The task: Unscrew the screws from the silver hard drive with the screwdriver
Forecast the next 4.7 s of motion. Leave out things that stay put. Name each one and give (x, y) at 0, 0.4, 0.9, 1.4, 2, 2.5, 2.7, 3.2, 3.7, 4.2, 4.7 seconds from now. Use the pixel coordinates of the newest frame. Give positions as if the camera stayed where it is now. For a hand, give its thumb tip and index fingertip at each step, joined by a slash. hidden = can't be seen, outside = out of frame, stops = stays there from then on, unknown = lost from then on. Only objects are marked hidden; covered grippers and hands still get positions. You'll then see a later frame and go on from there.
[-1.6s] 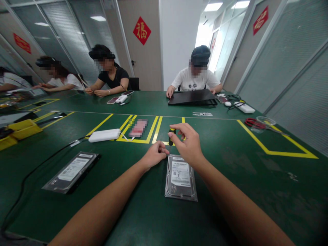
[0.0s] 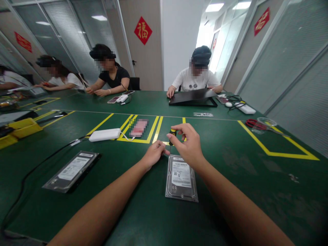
left hand: (166, 144)/(164, 148) (166, 144)/(164, 148) (168, 148)/(165, 148) (167, 153)/(168, 150) (167, 157)/(168, 155) stops

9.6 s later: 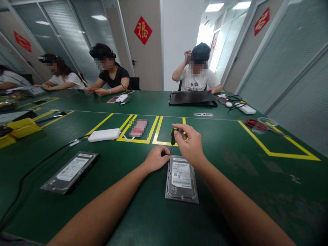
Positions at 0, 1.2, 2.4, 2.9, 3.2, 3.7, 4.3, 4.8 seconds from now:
right hand: (177, 132)/(172, 127) (176, 133)/(171, 127) (175, 133)/(172, 127) (171, 134)/(171, 129) (174, 133)/(171, 127) stops

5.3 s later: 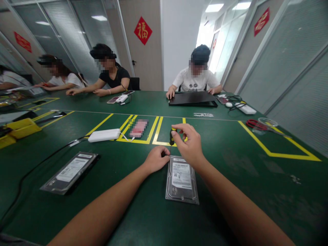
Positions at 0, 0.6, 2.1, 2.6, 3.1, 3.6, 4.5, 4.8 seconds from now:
black and yellow screwdriver: (172, 139) (172, 139) (172, 140) (172, 139) (172, 139) (172, 140) (173, 139) (178, 135)
right hand: (175, 132)/(172, 129) (174, 133)/(173, 129) (172, 134)/(172, 130) (174, 133)/(171, 128) (176, 134)/(171, 127) (175, 134)/(171, 127) (172, 136)/(173, 128) (177, 131)/(179, 124)

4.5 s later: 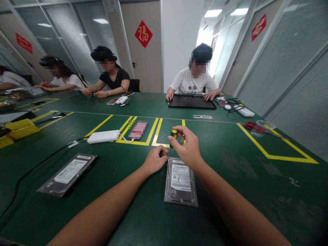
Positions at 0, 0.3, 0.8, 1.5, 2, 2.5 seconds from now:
black and yellow screwdriver: (173, 141) (177, 137) (187, 134) (191, 148) (216, 172) (217, 164)
left hand: (164, 158)/(166, 154) (164, 157)/(165, 153) (180, 176)/(176, 177) (189, 213)/(200, 197) (188, 212)/(200, 197) (189, 214)/(197, 195)
right hand: (171, 138)/(172, 130) (177, 133)/(178, 126) (184, 128)/(184, 123) (185, 149)/(182, 146) (222, 188)/(208, 180) (231, 184)/(214, 173)

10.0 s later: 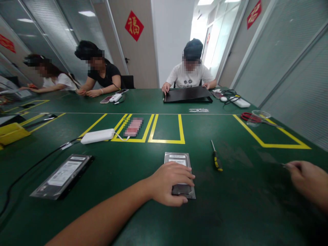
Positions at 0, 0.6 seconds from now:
left hand: (187, 204)/(194, 188) (186, 197)/(193, 185)
right hand: (285, 162)/(281, 168) (203, 159)/(203, 167)

